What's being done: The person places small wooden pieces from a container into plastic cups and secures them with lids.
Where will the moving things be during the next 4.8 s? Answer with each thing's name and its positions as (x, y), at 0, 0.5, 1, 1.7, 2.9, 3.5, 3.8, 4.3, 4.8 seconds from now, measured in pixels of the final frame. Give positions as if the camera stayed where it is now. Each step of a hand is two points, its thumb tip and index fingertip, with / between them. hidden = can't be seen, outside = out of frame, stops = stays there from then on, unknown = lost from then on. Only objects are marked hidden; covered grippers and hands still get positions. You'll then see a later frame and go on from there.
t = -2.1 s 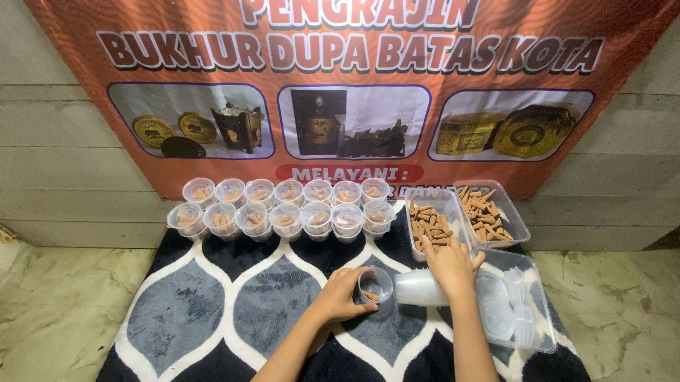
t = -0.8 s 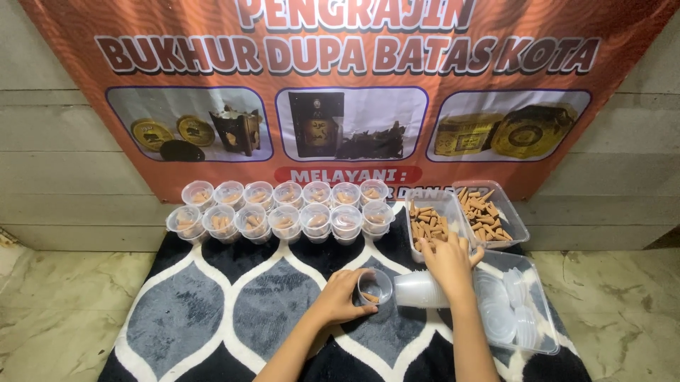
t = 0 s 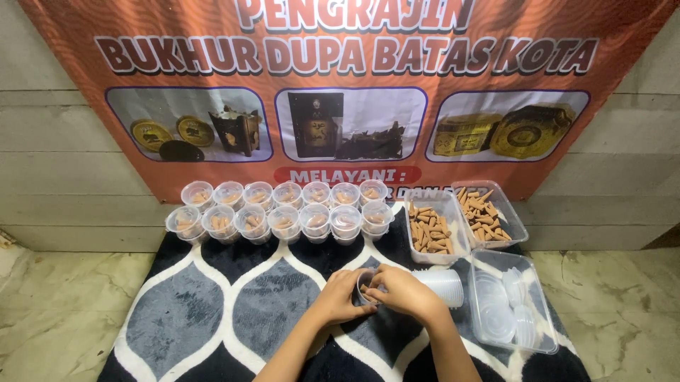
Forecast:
small brown cone: hidden hidden hidden hidden (386, 272) (364, 286) (372, 287) hidden hidden
right hand: (368, 291)/(374, 297) (420, 239)/(430, 241) (427, 245)/(425, 248) (426, 243)/(425, 258) (388, 274)/(385, 271) (368, 281)/(372, 285) (416, 239)/(412, 232) (413, 242)/(418, 255) (404, 245)/(418, 253)

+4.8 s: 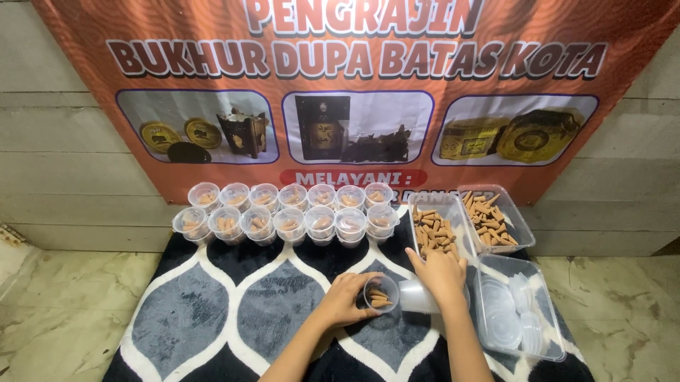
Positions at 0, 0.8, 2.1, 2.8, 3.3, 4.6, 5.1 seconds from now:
right hand: (409, 248)/(423, 257) (407, 257)/(423, 262) (407, 251)/(424, 253) (377, 271)/(383, 271) (403, 247)/(404, 250) (410, 255)/(423, 252) (404, 247)/(421, 245)

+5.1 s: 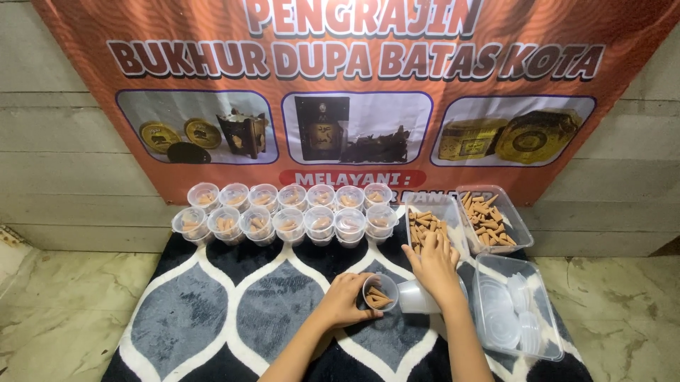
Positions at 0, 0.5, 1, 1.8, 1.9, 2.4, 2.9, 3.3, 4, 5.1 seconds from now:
clear plastic cup: (380, 294) (362, 293) (356, 285) (344, 286) (345, 286) (349, 283) (345, 286) (343, 290) (355, 305) (361, 300)
clear plastic lid: hidden hidden (490, 272) (410, 271) (363, 273) (350, 279) (346, 280) (343, 283) (354, 300) (361, 295)
left hand: (382, 318)/(378, 278) (377, 305)/(371, 269) (368, 304)/(341, 276) (358, 303)/(337, 280) (359, 306)/(336, 279) (358, 304)/(336, 277) (346, 306)/(337, 270) (338, 288)/(338, 274) (344, 292)/(346, 281) (359, 301)/(350, 278)
right hand: (404, 247)/(420, 244) (354, 279)/(361, 276) (499, 282)/(495, 276) (417, 283)/(413, 270) (378, 291)/(373, 284) (356, 301)/(354, 292) (356, 308)/(347, 296) (348, 311)/(340, 301) (363, 291)/(356, 281) (371, 288)/(366, 282)

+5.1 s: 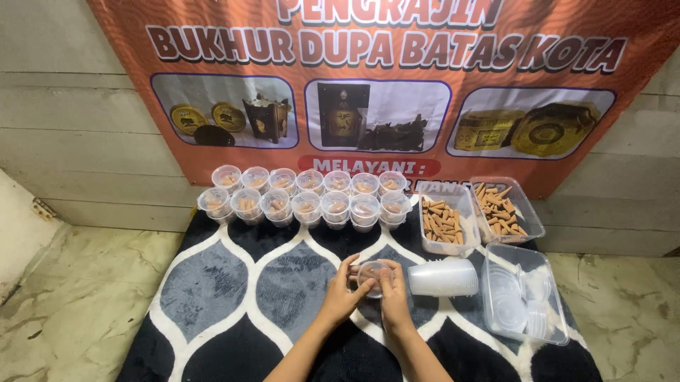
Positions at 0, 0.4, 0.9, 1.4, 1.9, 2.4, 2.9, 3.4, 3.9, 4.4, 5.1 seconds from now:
left hand: (372, 280)/(363, 259) (362, 271)/(366, 267) (364, 271)/(366, 268) (370, 279)/(366, 275) (368, 275)/(368, 269) (376, 285)/(371, 278) (363, 272)/(365, 269) (365, 275)/(362, 265) (363, 272)/(355, 258) (366, 274)/(367, 264) (363, 273)/(365, 265)
right hand: (383, 269)/(379, 264) (384, 270)/(386, 267) (373, 275)/(371, 263) (385, 269)/(385, 262) (371, 276)/(372, 262) (383, 270)/(388, 260) (372, 277)/(371, 263) (381, 273)/(383, 262) (369, 279)/(369, 262) (375, 276)/(380, 267) (382, 273)/(385, 268)

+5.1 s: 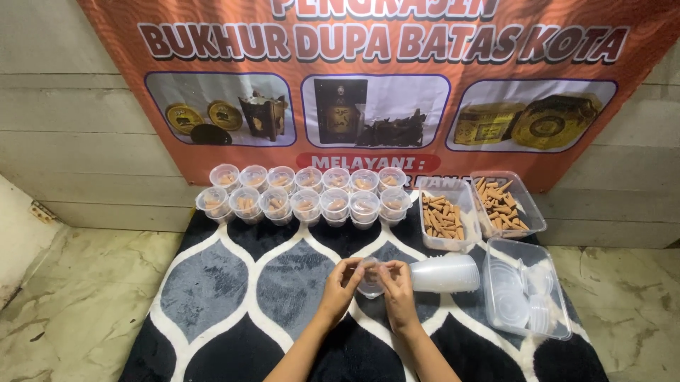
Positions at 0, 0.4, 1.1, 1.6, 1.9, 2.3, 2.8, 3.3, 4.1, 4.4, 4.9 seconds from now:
left hand: (363, 269)/(365, 262) (365, 270)/(366, 264) (367, 273)/(367, 267) (374, 280)/(370, 269) (364, 271)/(365, 265) (366, 272)/(366, 266) (364, 269)/(367, 263) (371, 276)/(371, 266) (367, 272)/(368, 266) (375, 281)/(373, 275) (365, 272)/(364, 268)
right hand: (382, 269)/(385, 265) (370, 274)/(367, 261) (370, 274)/(377, 266) (385, 266)/(386, 256) (373, 273)/(381, 260) (371, 273)/(372, 260) (378, 270)/(382, 262) (381, 267)/(380, 257) (370, 275)/(371, 264) (389, 266)/(391, 259) (369, 276)/(369, 264)

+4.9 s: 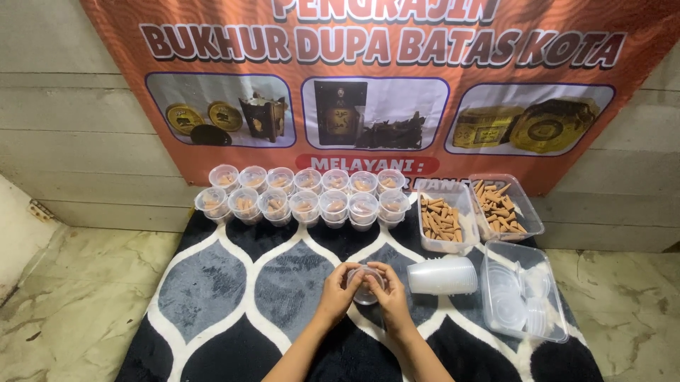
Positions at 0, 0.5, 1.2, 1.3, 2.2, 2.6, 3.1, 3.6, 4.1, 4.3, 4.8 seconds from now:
clear plastic cup: (365, 285) (369, 281) (379, 278) (375, 282) (371, 285) (364, 285) (358, 281) (371, 274) (359, 281) stops
clear plastic lid: (365, 279) (369, 274) (379, 272) (375, 275) (371, 276) (364, 277) (358, 275) (371, 270) (359, 276) stops
left hand: (364, 274)/(363, 270) (364, 273)/(367, 269) (374, 283)/(371, 272) (369, 279)/(370, 271) (366, 276)/(366, 270) (362, 272)/(363, 267) (356, 269)/(357, 262) (366, 275)/(363, 265) (356, 268)/(357, 260) stops
right hand: (367, 278)/(368, 266) (379, 272)/(385, 267) (384, 269)/(386, 261) (383, 270)/(387, 266) (375, 273)/(383, 268) (367, 278)/(366, 266) (367, 279)/(373, 271) (376, 272)/(383, 254) (367, 278)/(371, 268) (372, 274)/(374, 262) (369, 275)/(375, 270)

